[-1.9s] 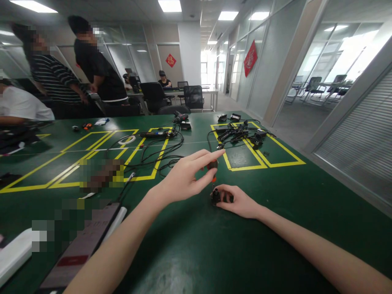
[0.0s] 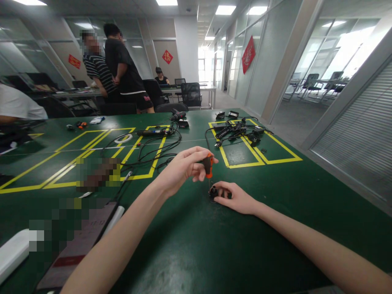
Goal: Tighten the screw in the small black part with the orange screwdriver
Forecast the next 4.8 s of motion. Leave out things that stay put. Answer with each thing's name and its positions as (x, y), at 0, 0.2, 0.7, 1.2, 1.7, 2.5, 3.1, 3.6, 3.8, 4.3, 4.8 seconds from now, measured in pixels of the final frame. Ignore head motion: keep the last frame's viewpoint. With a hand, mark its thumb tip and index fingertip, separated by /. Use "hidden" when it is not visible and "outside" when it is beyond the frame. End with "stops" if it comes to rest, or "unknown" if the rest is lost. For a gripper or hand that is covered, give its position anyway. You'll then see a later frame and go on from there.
left hand: (210, 152)/(212, 159) (214, 154)/(207, 157) (207, 149)/(211, 160) (212, 154)/(209, 159) (213, 156)/(210, 158) (215, 158)/(213, 159) (213, 156)/(216, 162) (210, 153)/(212, 165) (214, 158)/(214, 162) (209, 153)/(214, 167) (217, 163)/(214, 167)

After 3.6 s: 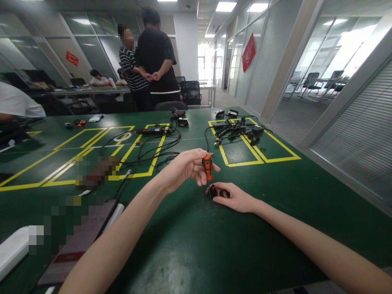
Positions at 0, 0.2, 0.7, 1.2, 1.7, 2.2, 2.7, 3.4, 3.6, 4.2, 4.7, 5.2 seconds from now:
left hand: (209, 151)/(211, 163) (213, 156)/(213, 160) (208, 151)/(213, 165) (216, 161)/(213, 165) (211, 155)/(215, 157) (210, 152)/(214, 159) (209, 151)/(216, 160) (208, 150)/(217, 158) (209, 151)/(215, 159) (209, 152)/(212, 160) (211, 157)/(215, 160) (211, 157)/(215, 157)

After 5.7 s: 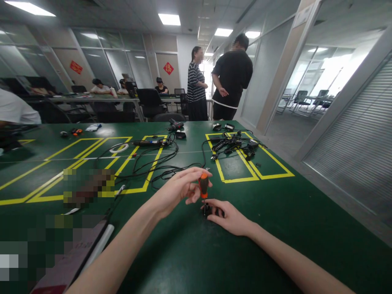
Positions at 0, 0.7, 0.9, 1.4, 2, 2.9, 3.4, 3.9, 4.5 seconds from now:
left hand: (204, 172)/(211, 175) (207, 176)/(211, 177) (208, 179)/(212, 179) (209, 179)/(214, 174) (207, 177)/(210, 181) (207, 179)/(211, 182) (208, 183)/(210, 181) stops

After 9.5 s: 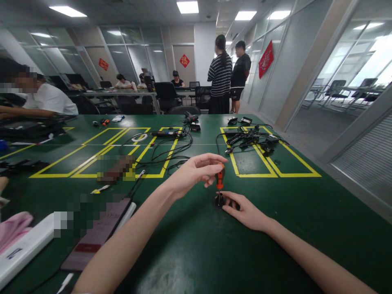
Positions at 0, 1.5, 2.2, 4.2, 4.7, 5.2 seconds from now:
right hand: (223, 207)/(217, 196) (223, 207)/(217, 198) (236, 194)/(229, 185) unknown

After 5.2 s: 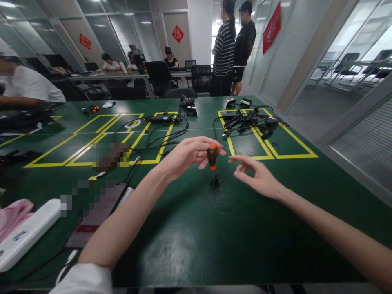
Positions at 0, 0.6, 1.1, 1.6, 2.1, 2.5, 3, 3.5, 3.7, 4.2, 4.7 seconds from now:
left hand: (214, 147)/(222, 150) (214, 142)/(220, 147) (214, 144)/(221, 150) (214, 146)/(223, 149) (215, 146)/(221, 148) (215, 147)/(223, 151) (215, 146)/(219, 150) (214, 146)/(219, 151) (217, 152)/(222, 147) (217, 150)/(219, 146) (218, 156)/(222, 147)

